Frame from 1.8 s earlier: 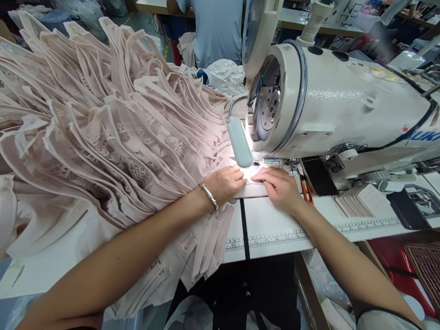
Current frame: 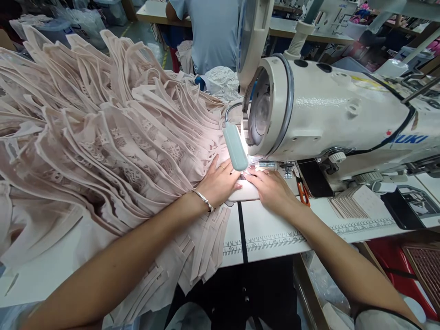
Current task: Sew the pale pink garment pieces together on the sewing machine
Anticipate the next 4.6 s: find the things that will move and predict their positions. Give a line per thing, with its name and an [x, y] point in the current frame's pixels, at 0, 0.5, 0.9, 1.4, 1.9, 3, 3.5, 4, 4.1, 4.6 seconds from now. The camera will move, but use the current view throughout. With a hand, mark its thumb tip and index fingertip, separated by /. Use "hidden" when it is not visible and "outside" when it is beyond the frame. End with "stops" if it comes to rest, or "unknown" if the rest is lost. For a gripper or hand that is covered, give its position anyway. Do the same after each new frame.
pale pink lace garment: [196, 154] [197, 149] [199, 146] [199, 148] [200, 145] [197, 136] [191, 131] hidden hidden hidden
bundle of pale pink garments: [107, 179] [107, 179] [107, 179] [107, 179] [107, 179] [107, 179] [107, 179] [107, 179] [103, 190] [82, 194]
small pink fabric tab: [247, 189] [249, 188] [252, 185] [252, 185] [251, 183] [251, 171] hidden hidden hidden hidden
left hand: [238, 183]/[242, 172] [241, 180]/[238, 175] [241, 176]/[240, 165] [240, 177]/[240, 166] [240, 177]/[240, 163] [232, 163]/[232, 163] [213, 161]/[217, 169] [207, 219]/[214, 200] [212, 213]/[214, 196] outside/[174, 323]
right hand: [260, 183]/[242, 176] [261, 182]/[245, 173] [261, 179]/[251, 179] [264, 180]/[248, 174] [261, 180]/[248, 173] [261, 178]/[249, 178] [263, 176]/[255, 171] [228, 197]/[221, 185] [218, 209]/[217, 186] [246, 191]/[251, 188]

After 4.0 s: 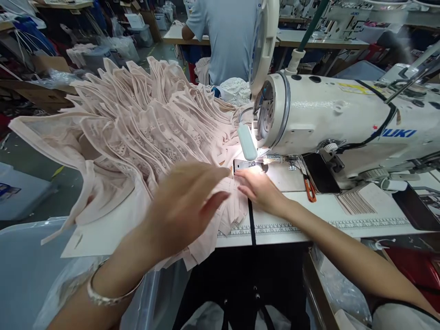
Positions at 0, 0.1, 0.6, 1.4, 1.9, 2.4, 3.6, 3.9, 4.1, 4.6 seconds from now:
pale pink lace garment: [203, 154] [203, 156] [203, 160] [207, 154] [202, 154] [211, 162] [212, 157] stops
bundle of pale pink garments: [141, 172] [144, 174] [134, 173] [157, 165] stops
small pink fabric tab: hidden hidden hidden [371, 194] [277, 181] [263, 183] [258, 181] [257, 182] [257, 185] [263, 182]
left hand: [223, 197]/[228, 184] [225, 197]/[227, 184] [191, 273]/[198, 266] [238, 178]/[242, 183] [226, 186]/[235, 184] [253, 191]/[255, 192] [244, 183]/[256, 181] [249, 182]/[255, 184] [246, 182]/[248, 190] [252, 183]/[258, 181]
right hand: [239, 186]/[233, 177] [230, 198]/[230, 178] [255, 183]/[259, 181] [369, 188]/[376, 202] [277, 186]/[273, 193] [273, 182]/[273, 187] [261, 173]/[262, 178] [260, 179]/[255, 180] [263, 180]/[254, 176] [268, 178]/[254, 172]

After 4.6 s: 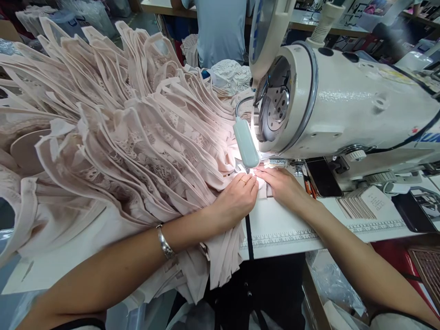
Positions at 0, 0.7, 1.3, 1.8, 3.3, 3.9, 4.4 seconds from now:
left hand: [249, 189]/[256, 184] [249, 186]/[256, 181] [248, 183]/[253, 181] [239, 174]/[238, 183] [248, 186]/[250, 187] [251, 188]/[255, 189] [251, 187]/[255, 187]

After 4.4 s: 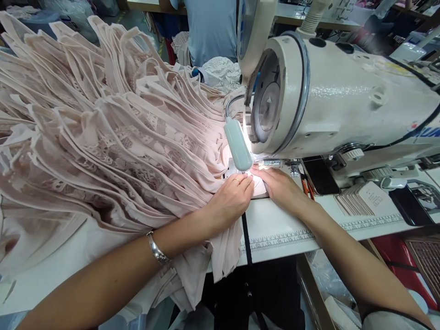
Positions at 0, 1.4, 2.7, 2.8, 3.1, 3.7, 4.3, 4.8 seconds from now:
small pink fabric tab: [259, 186] [254, 188] [251, 188] [250, 188] [251, 188] [251, 188] [253, 187] [253, 185]
left hand: [247, 188]/[251, 188] [238, 178]/[236, 183] [240, 183]/[240, 187] [236, 182]/[241, 183] [229, 183]/[241, 183] [235, 179]/[243, 178] [238, 179]/[235, 187] [224, 179]/[229, 182]
right hand: [263, 180]/[247, 172] [267, 182]/[247, 180] [263, 185]/[248, 191] [262, 186]/[248, 192] [264, 186]/[247, 189] [267, 183]/[247, 183] [266, 181]/[246, 173] [266, 179]/[250, 168]

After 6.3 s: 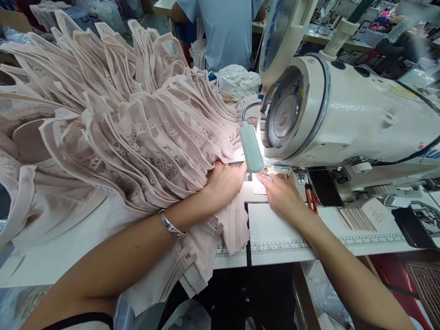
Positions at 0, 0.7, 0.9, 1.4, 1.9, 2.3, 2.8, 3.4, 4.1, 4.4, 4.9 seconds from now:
pale pink lace garment: hidden hidden hidden [195, 160] [200, 155] [203, 165] [202, 160] [203, 157] [204, 160] [205, 160] [203, 156]
small pink fabric tab: [259, 185] [259, 183] [259, 174] hidden hidden hidden hidden hidden hidden hidden hidden
small pink fabric tab: hidden hidden hidden hidden [380, 210] [275, 189] [260, 191] [256, 190] [259, 190] [258, 191] [265, 192]
left hand: [234, 171]/[240, 167] [232, 172]/[238, 170] [224, 168]/[229, 172] [244, 193]/[244, 198] [243, 193]/[250, 193] [249, 213]/[259, 204] [243, 195]/[249, 188] [241, 190]/[252, 183] [247, 201]/[255, 189] [246, 197]/[254, 189] [254, 196]/[259, 188]
right hand: [270, 184]/[254, 175] [268, 182]/[254, 172] [272, 183]/[258, 178] [297, 194]/[291, 188] [393, 204]/[385, 208] [285, 179]/[283, 180] [272, 189]/[269, 195] [262, 182]/[263, 187] [261, 180]/[261, 187] [261, 189]/[254, 188] [268, 185]/[252, 178]

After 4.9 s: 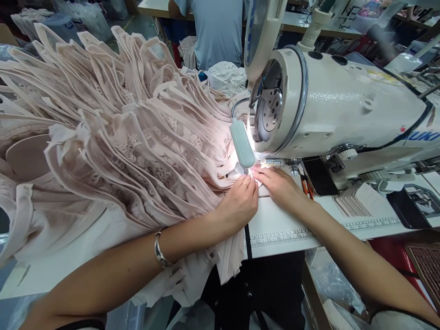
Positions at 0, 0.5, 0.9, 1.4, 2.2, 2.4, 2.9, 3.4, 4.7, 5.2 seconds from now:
pale pink lace garment: [198, 156] [198, 155] [197, 155] [197, 154] [197, 150] [197, 152] [197, 153] [198, 152] [201, 148] [203, 147]
small pink fabric tab: [262, 186] [261, 186] [260, 186] [259, 186] [253, 185] stops
left hand: [251, 191]/[256, 183] [248, 189]/[255, 180] [248, 187]/[254, 179] [248, 183]/[253, 177] [240, 175]/[239, 178] [241, 176]/[241, 179] [245, 180]/[242, 186] [244, 183]/[241, 187] [243, 177]/[248, 170] [242, 175]/[244, 163]
right hand: [264, 179]/[248, 174] [265, 182]/[248, 173] [263, 179]/[249, 173] [260, 178]/[249, 176] [266, 181]/[250, 179] [268, 180]/[250, 178] [268, 180]/[253, 183] [265, 185]/[250, 189] [265, 180]/[247, 173] [269, 181]/[251, 175]

